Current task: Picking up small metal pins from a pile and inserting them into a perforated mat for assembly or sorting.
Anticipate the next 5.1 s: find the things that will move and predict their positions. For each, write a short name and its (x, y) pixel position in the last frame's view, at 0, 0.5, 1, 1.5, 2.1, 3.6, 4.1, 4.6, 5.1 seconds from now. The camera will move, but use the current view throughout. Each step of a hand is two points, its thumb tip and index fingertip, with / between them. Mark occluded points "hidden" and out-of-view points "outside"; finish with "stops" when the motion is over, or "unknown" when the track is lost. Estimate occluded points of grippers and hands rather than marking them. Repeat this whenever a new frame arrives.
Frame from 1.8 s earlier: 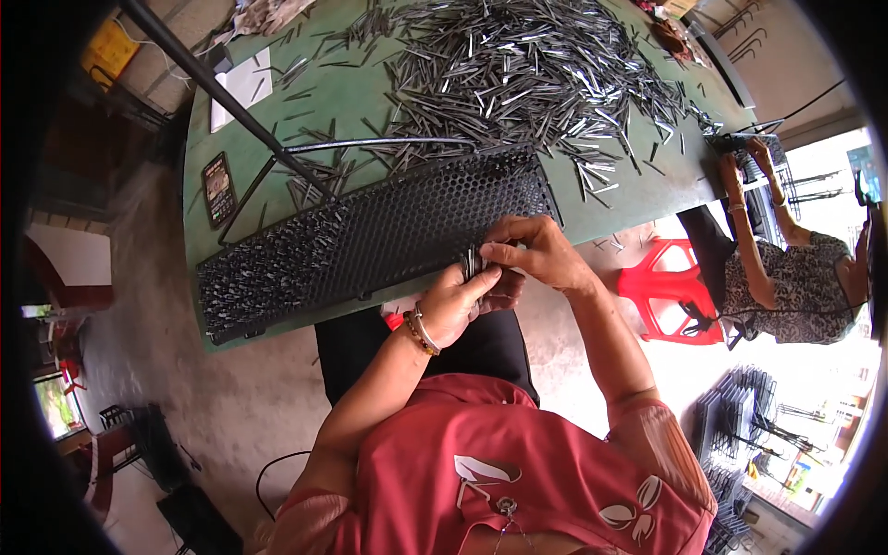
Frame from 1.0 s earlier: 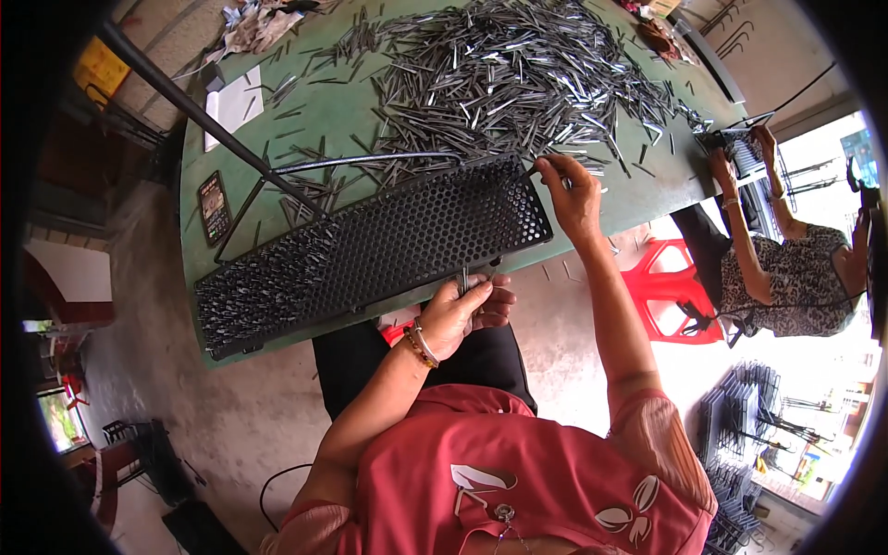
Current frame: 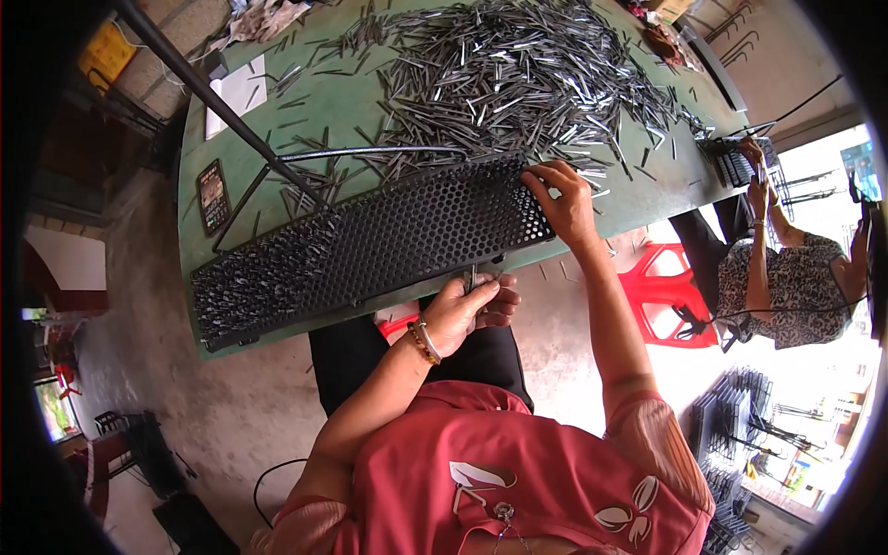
left hand: (495, 283)/(511, 285) (491, 280)/(508, 280) (492, 279)/(509, 280) (475, 259)/(500, 261) (477, 264)/(499, 268) unknown
right hand: (530, 181)/(532, 171) (530, 183)/(533, 172) (480, 262)/(479, 270) (495, 240)/(489, 242) (524, 173)/(528, 162) (511, 188)/(516, 174) (510, 180)/(515, 170) (525, 159)/(526, 149) (507, 177)/(509, 168)

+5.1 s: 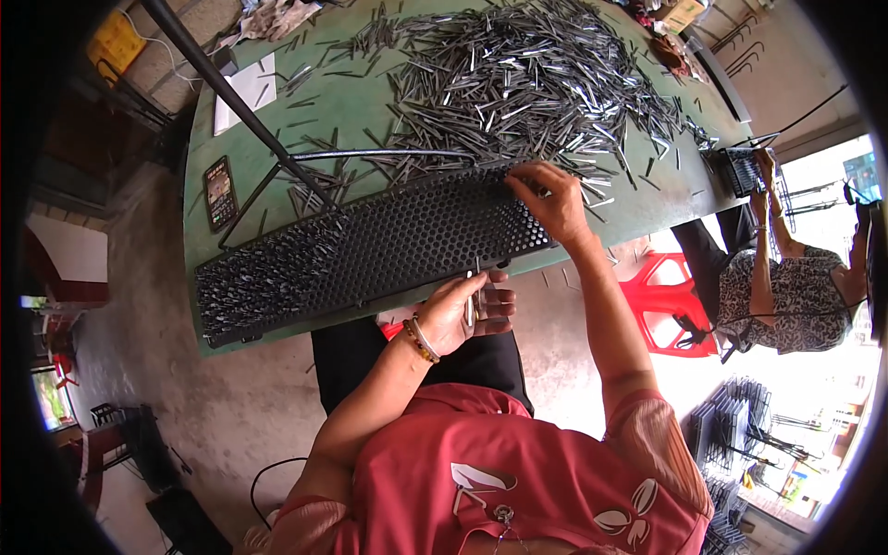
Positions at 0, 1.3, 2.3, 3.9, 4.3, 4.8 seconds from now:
left hand: (482, 280)/(504, 281) (482, 294)/(502, 282) (476, 271)/(491, 262) (524, 117)/(494, 61) (526, 123)/(500, 72) (513, 114)/(494, 82)
right hand: (513, 183)/(515, 174) (503, 168)/(498, 155) (499, 178)/(498, 169) (535, 114)/(532, 120) (572, 160)/(570, 155) (589, 181)/(589, 175)

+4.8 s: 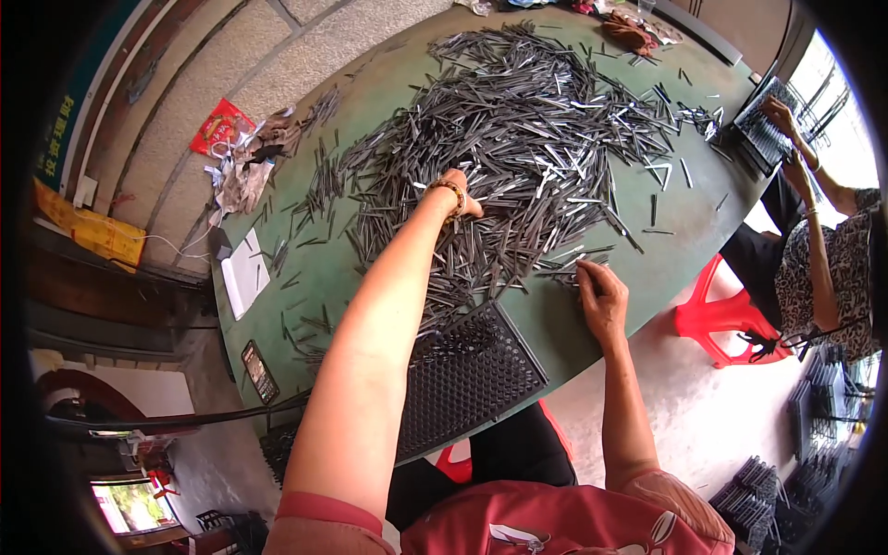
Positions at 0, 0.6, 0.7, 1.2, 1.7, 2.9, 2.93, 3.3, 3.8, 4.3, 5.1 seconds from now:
thick bundle of metal pins: hidden hidden hidden (405, 189) (415, 172) (442, 220) (442, 219) (426, 236) (435, 409) (454, 458) (459, 452)
left hand: (485, 218)/(456, 184) (439, 199)/(429, 200) (425, 187)/(427, 192) (395, 170)/(399, 176) (448, 171)/(434, 163) (464, 215)/(470, 216) (463, 215)/(469, 216) (442, 228)/(445, 226) (459, 417)/(467, 397) (469, 464)/(479, 441) (472, 459)/(482, 436)
right hand: (584, 272)/(583, 264) (585, 274)/(584, 264) (585, 273)/(584, 263) (585, 270)/(582, 260) (471, 148)/(440, 150) (412, 175)/(398, 176) (413, 178)/(400, 171) (450, 143)/(442, 140) (440, 364)/(437, 362) (467, 378)/(466, 361) (442, 348)/(439, 331)

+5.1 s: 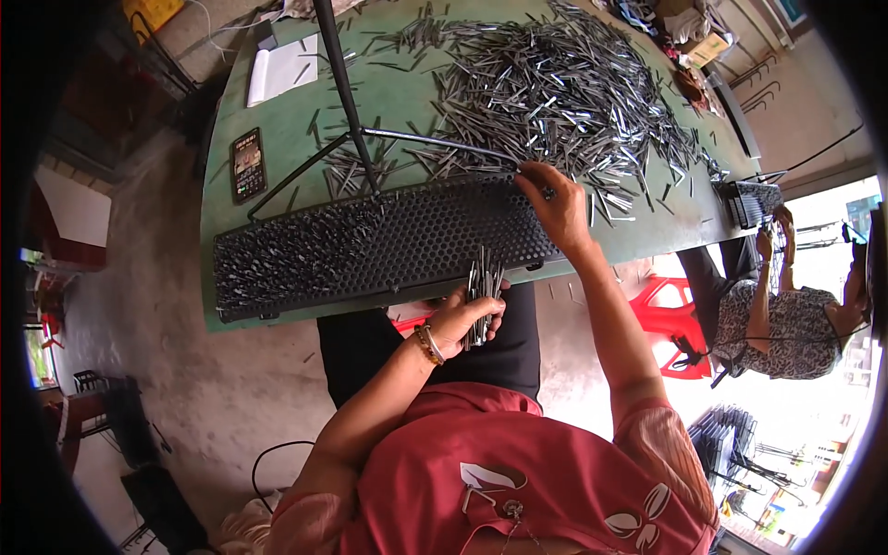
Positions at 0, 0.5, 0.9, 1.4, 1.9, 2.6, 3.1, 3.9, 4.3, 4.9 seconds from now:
right hand: (522, 182)/(525, 168) (517, 192)/(519, 177) (514, 197)/(514, 184) (517, 192)/(517, 176) (493, 236)/(492, 229) (518, 171)/(515, 160) (504, 187)/(500, 175) (504, 180)/(502, 171) (509, 185)/(508, 174) (498, 224)/(496, 229)

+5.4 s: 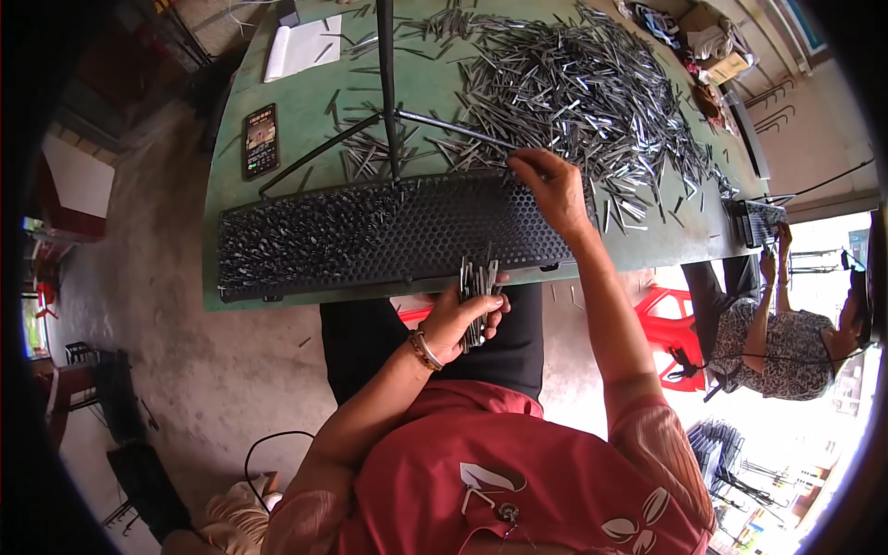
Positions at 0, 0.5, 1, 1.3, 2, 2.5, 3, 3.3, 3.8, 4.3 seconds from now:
thick bundle of metal pins: (476, 300) (449, 293) (449, 295) (460, 301) (459, 302) (457, 302) (456, 308) (467, 299) (469, 298) (466, 289)
left hand: (498, 298)/(504, 283) (472, 281)/(476, 272) (468, 281)/(468, 279) (478, 289)/(479, 283) (476, 298)/(479, 292) (474, 296)/(477, 289) (474, 300)/(476, 295) (485, 289)/(489, 285) (490, 291)/(492, 285) (489, 281)/(492, 274)
right hand: (518, 164)/(518, 157) (498, 217)/(495, 216) (502, 233)/(500, 230) (523, 168)/(523, 156) (527, 167)/(523, 156) (507, 210)/(505, 192) (495, 258)/(485, 247) (522, 172)/(520, 159) (509, 181)/(508, 168) (492, 256)/(494, 256)

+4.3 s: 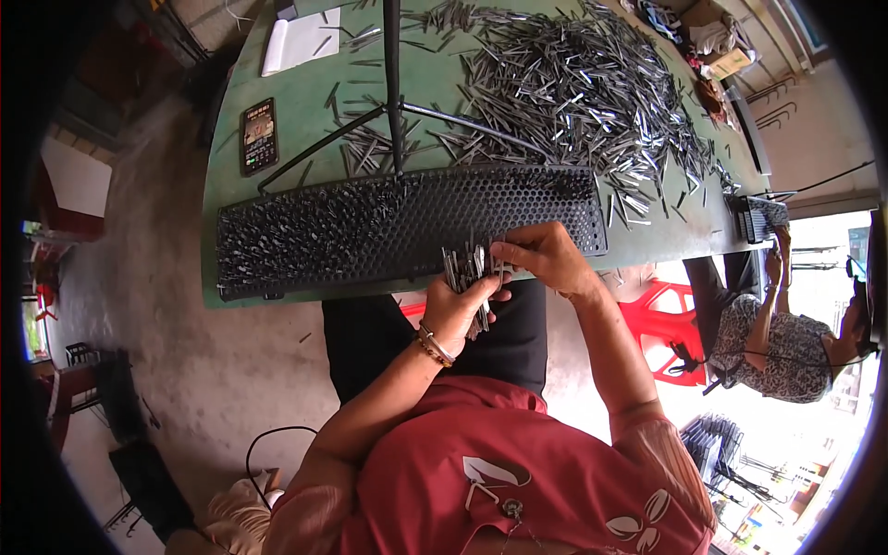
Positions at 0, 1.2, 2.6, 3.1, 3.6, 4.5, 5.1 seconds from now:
right hand: (497, 251)/(498, 251) (492, 233)/(488, 225) (490, 201)/(488, 197) (496, 163)/(499, 149) (497, 166)/(499, 155) (482, 185)/(482, 170) (489, 165)/(490, 164)

